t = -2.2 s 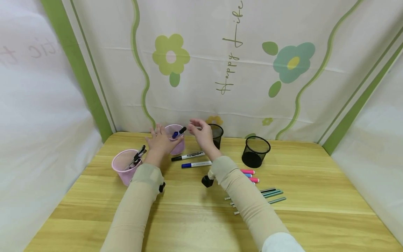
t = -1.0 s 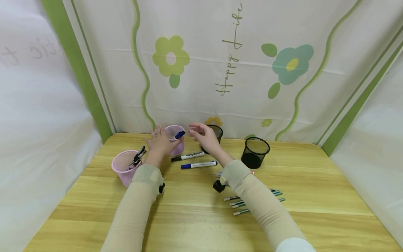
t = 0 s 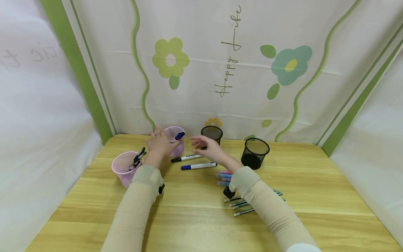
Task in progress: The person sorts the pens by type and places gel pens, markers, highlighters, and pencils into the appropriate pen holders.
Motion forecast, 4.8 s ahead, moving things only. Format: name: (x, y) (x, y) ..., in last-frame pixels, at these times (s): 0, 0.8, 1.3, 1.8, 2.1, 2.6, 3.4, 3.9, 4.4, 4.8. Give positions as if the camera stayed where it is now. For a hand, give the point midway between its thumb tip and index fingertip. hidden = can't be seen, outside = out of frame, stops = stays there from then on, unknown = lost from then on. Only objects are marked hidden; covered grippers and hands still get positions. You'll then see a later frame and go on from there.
white marker with blue cap: (199, 166) (199, 166) (199, 166) (198, 166) (197, 166) (198, 164) (197, 160) (197, 154) (198, 142) (201, 134)
right hand: (191, 145) (193, 158) (196, 162) (197, 165) (196, 166) (197, 165) (198, 160) (200, 155) (199, 144) (201, 134)

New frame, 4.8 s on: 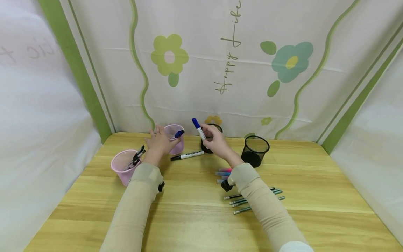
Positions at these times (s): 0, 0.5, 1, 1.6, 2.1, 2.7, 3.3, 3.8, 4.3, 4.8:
white marker with blue cap: (200, 132) (202, 124) (203, 117) (187, 123) (178, 136) stops
right hand: (200, 132) (201, 122) (202, 115) (188, 122) (188, 122) (189, 123) (191, 128) (188, 138) (186, 150) (186, 154)

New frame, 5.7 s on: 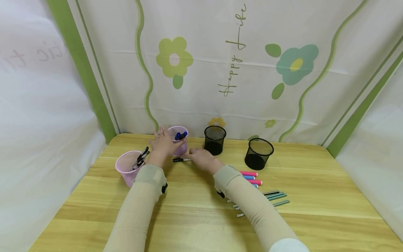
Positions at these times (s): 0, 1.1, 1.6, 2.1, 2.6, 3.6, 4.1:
white marker with black cap: (189, 160) (192, 159) (193, 155) (195, 151) (200, 136) (202, 122) (196, 119)
right hand: (186, 158) (191, 157) (195, 155) (197, 152) (201, 138) (201, 120) (196, 120)

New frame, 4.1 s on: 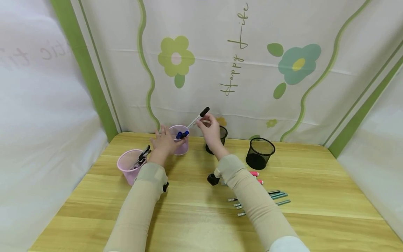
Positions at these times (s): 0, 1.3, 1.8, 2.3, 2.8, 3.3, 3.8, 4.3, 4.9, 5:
white marker with black cap: (198, 118) (183, 131) stops
left hand: (175, 133) (175, 133) (175, 131) (181, 125) (187, 123) (198, 125) (211, 132) (217, 136) (214, 134) (213, 134)
right hand: (197, 119) (191, 128) (195, 130) (200, 129) (205, 132) (215, 137) (224, 146) (228, 159) (232, 170) (233, 170)

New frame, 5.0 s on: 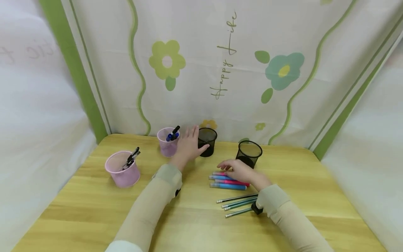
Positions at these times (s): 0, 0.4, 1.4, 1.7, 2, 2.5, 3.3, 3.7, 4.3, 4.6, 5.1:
pink highlighter: (225, 174) (225, 174) (227, 170) (227, 170) (225, 169) (224, 165) (223, 156) (226, 144) (226, 137) (225, 131) (221, 128)
right hand: (222, 172) (223, 174) (225, 173) (225, 174) (224, 172) (223, 168) (223, 158) (225, 144) (226, 131) (227, 126) (225, 125)

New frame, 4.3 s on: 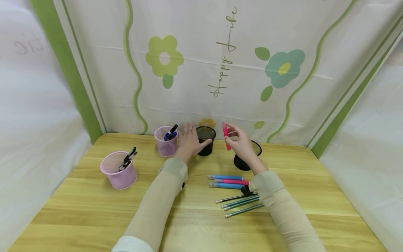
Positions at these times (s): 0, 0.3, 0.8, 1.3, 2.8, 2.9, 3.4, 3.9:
pink highlighter: (227, 137) (225, 131) (221, 127) (215, 132) (205, 139) stops
right hand: (226, 130) (226, 125) (224, 124) (218, 129) (218, 132) (218, 134) (219, 143) (220, 154)

